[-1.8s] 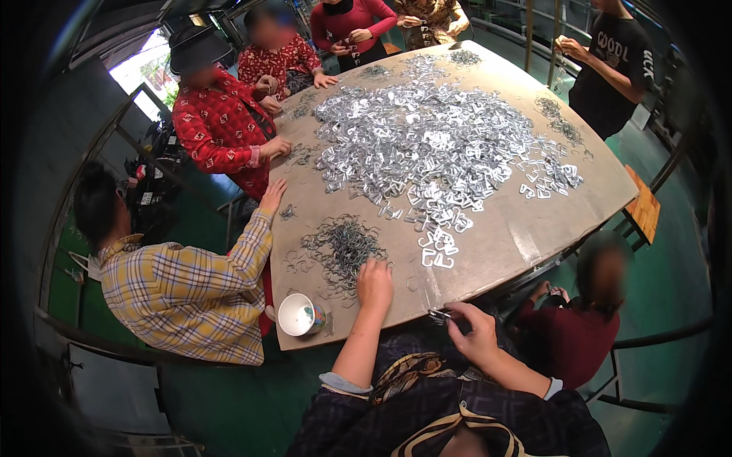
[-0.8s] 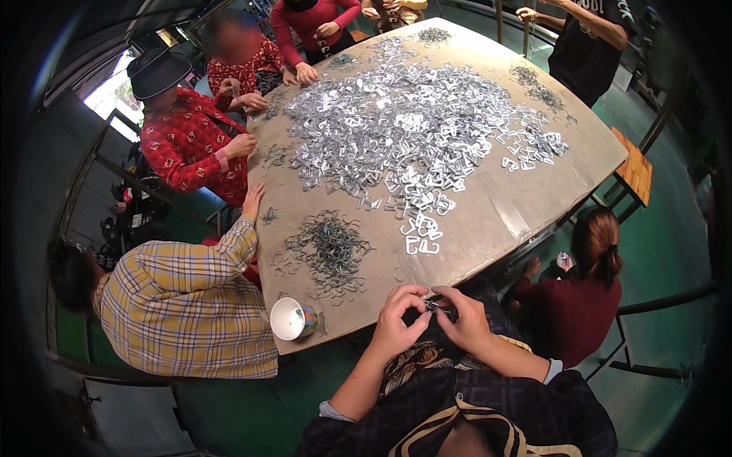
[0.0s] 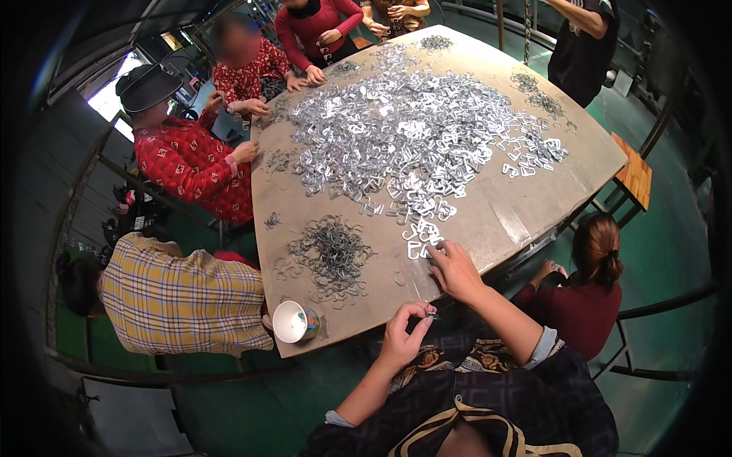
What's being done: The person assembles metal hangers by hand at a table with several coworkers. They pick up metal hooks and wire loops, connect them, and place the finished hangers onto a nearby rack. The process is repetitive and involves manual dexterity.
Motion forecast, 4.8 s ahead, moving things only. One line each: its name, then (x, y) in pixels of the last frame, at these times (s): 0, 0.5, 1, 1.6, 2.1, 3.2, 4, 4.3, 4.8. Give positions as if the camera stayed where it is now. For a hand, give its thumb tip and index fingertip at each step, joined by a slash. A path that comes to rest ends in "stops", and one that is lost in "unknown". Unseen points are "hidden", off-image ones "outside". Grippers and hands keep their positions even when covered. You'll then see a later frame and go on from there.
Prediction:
flat silver metal hook: (428, 250) (428, 255) (440, 259) (426, 304) (418, 307) hidden hidden hidden hidden
left hand: (426, 319)/(422, 316) (423, 323)/(419, 321) (429, 326)/(424, 323) (430, 320)/(424, 316) (432, 322)/(427, 318) (368, 295)/(370, 297) (415, 313)/(416, 312) (420, 317)/(420, 316) (428, 320)/(427, 319)
right hand: (432, 269)/(428, 252) (431, 257)/(428, 253) (435, 265)/(439, 251) (436, 300)/(433, 294) (434, 306)/(432, 301) (438, 308)/(440, 290) (438, 258)/(441, 244) (420, 234)/(421, 218) (435, 241)/(441, 231)

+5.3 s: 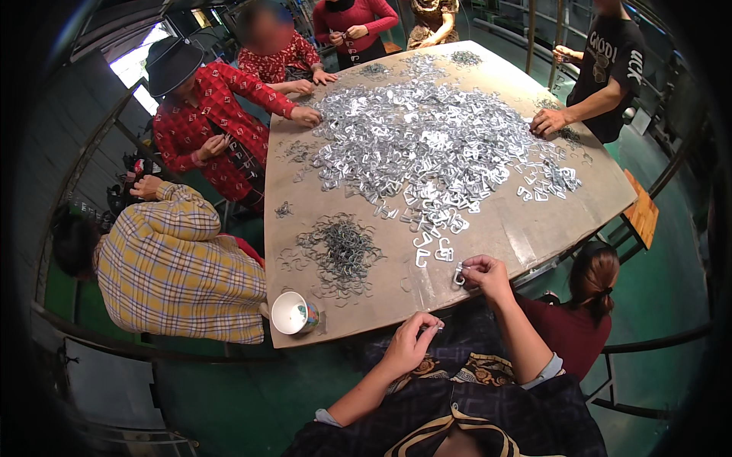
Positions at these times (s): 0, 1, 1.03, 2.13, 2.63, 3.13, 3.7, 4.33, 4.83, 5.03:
chain of linked metal hooks and wire loops: (439, 327) (431, 317) (432, 317) (433, 317) (434, 317) (429, 326) (431, 320) stops
flat silver metal hook: (460, 274) (427, 313) (428, 312) hidden hidden hidden hidden hidden hidden hidden
flat silver metal hook: (444, 255) (444, 255) (444, 255) (444, 255) (444, 255) (444, 255) (435, 285) (426, 312) stops
thin dark wire loop: hidden hidden hidden (401, 295) (430, 311) hidden hidden hidden hidden hidden
left hand: (435, 327)/(435, 325) (434, 326)/(430, 324) (434, 327)/(431, 325) (404, 306)/(398, 304) (428, 323)/(422, 319) (423, 327)/(418, 325) (429, 325)/(425, 323) (430, 333)/(425, 327) stops
right hand: (463, 272)/(461, 264) (440, 317)/(439, 309) (440, 318)/(440, 310) (442, 319)/(444, 299) (436, 323)/(437, 305) (450, 262)/(448, 249) (448, 282)/(443, 278) (434, 321)/(432, 308) (441, 320)/(440, 307) (437, 324)/(438, 309)

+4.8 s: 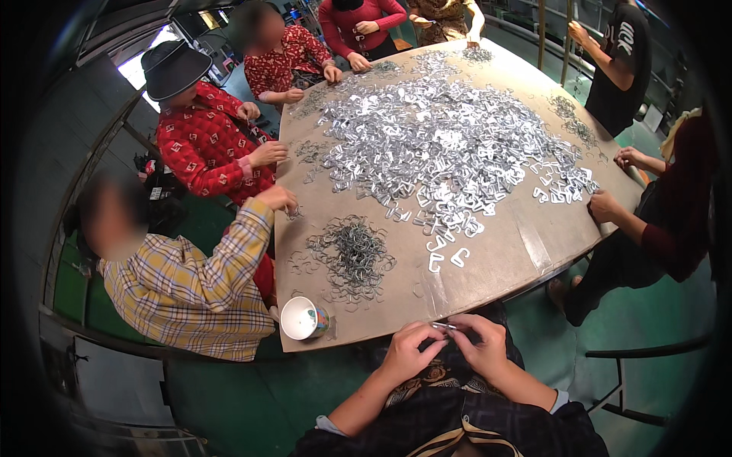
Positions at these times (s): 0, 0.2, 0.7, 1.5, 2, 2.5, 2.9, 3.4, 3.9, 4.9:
chain of linked metal hooks and wire loops: (441, 328) (441, 330) (444, 322) (442, 326) (436, 329) (441, 330) (445, 326) (443, 333) (447, 343) (449, 328)
flat silver metal hook: (460, 257) (460, 257) (460, 257) (460, 257) (460, 257) (460, 257) (460, 257) (460, 257) (458, 256) (443, 321)
thin dark wire loop: hidden hidden hidden hidden (381, 259) (391, 268) (439, 320) hidden hidden hidden
left hand: (442, 342)/(439, 337) (443, 344)/(440, 340) (376, 270)/(374, 269) (379, 275)/(377, 274) (385, 269)/(385, 267) (394, 276)/(388, 270) (436, 336)/(431, 330) (440, 339)/(435, 335) (442, 345)/(439, 342) (446, 338)/(443, 332)
right hand: (453, 332)/(453, 319) (449, 335)/(451, 321) (454, 327)/(457, 313) (451, 331)/(454, 318) (447, 333)/(449, 319) (451, 333)/(454, 319) (451, 332)/(455, 314) (462, 302)/(467, 286) (457, 264)/(459, 262) (456, 326)/(454, 320)

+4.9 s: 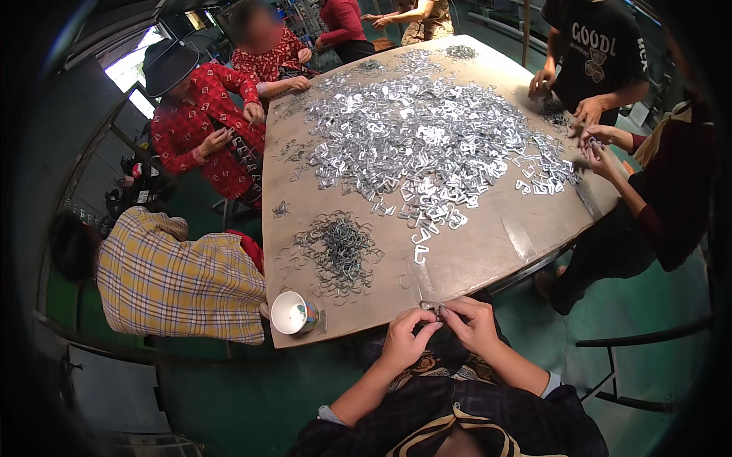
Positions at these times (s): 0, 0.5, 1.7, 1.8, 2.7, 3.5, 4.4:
chain of linked metal hooks and wire loops: (437, 314) (436, 320) (424, 318) (427, 318) (443, 334) (431, 314) (435, 321)
flat silver metal hook: (421, 254) (421, 254) (421, 254) (421, 254) (420, 255) (426, 302) (430, 311)
left hand: (434, 325)/(431, 319) (382, 289)/(381, 285) (408, 307)/(410, 306) (416, 313)/(418, 312) (436, 333)/(437, 334) (427, 316)/(426, 316) (364, 267)/(364, 264)
right hand: (444, 312)/(441, 306) (449, 319)/(447, 314) (436, 321)/(435, 316) (435, 322)/(434, 316) (420, 267)/(423, 248) (437, 304)/(436, 306) (441, 316)/(445, 313)

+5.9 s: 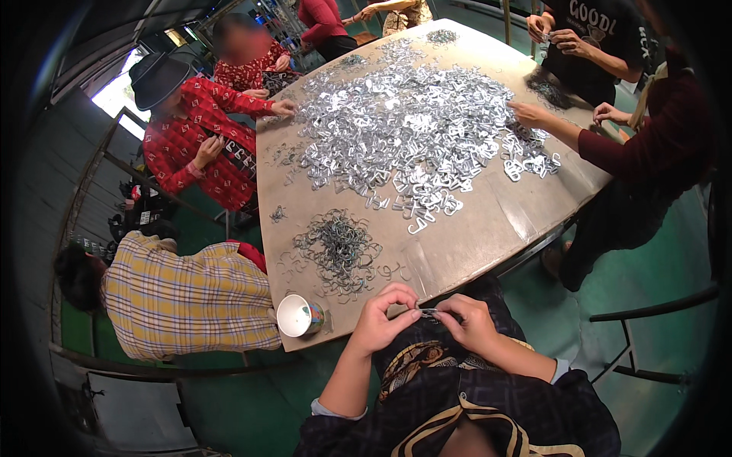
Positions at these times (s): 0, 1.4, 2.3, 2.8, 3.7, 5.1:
chain of linked metal hooks and wire loops: (428, 315) (439, 321) (444, 319) (436, 306) (439, 311) (436, 297)
flat silver metal hook: hidden (452, 216) (459, 234) (430, 296) (437, 301) hidden
flat silver metal hook: hidden (447, 223) (449, 249) stops
thin dark wire loop: hidden hidden hidden hidden (366, 249) (439, 288)
left hand: (417, 314)/(412, 310) (435, 329)/(432, 324) (440, 325)/(435, 321) (436, 313)/(432, 309) (376, 258)/(375, 258) (425, 291)/(422, 283)
right hand: (437, 315)/(439, 312) (450, 224)/(451, 212) (462, 239)/(461, 230) (442, 298)/(439, 290) (450, 304)/(447, 295) (447, 298)/(450, 277)

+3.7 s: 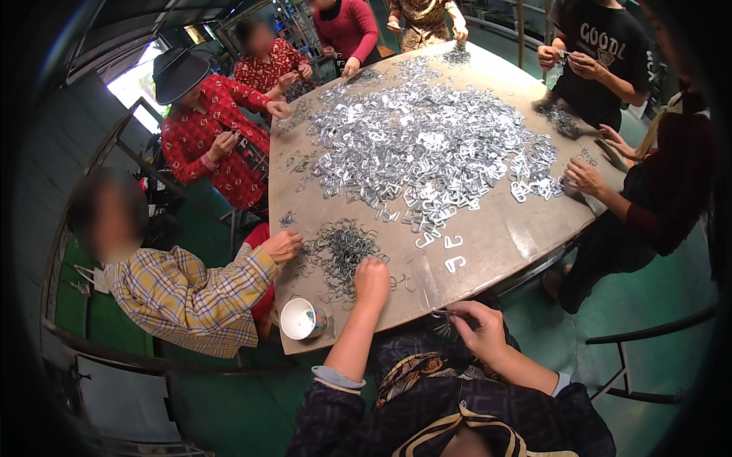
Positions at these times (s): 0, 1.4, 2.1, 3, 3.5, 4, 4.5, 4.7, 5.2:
chain of linked metal hooks and wire loops: (443, 322) (442, 308) (576, 233) hidden hidden hidden hidden hidden hidden
thin dark wire loop: (373, 259) (445, 300) hidden hidden hidden hidden hidden hidden hidden
left hand: (382, 269)/(381, 269) (431, 302)/(429, 295) (402, 291)/(401, 289) (396, 284)/(393, 280) (399, 276)/(397, 271) (398, 277)/(397, 272) stops
right hand: (454, 317)/(451, 307) (453, 310)/(457, 289) (560, 224)/(580, 202) unknown

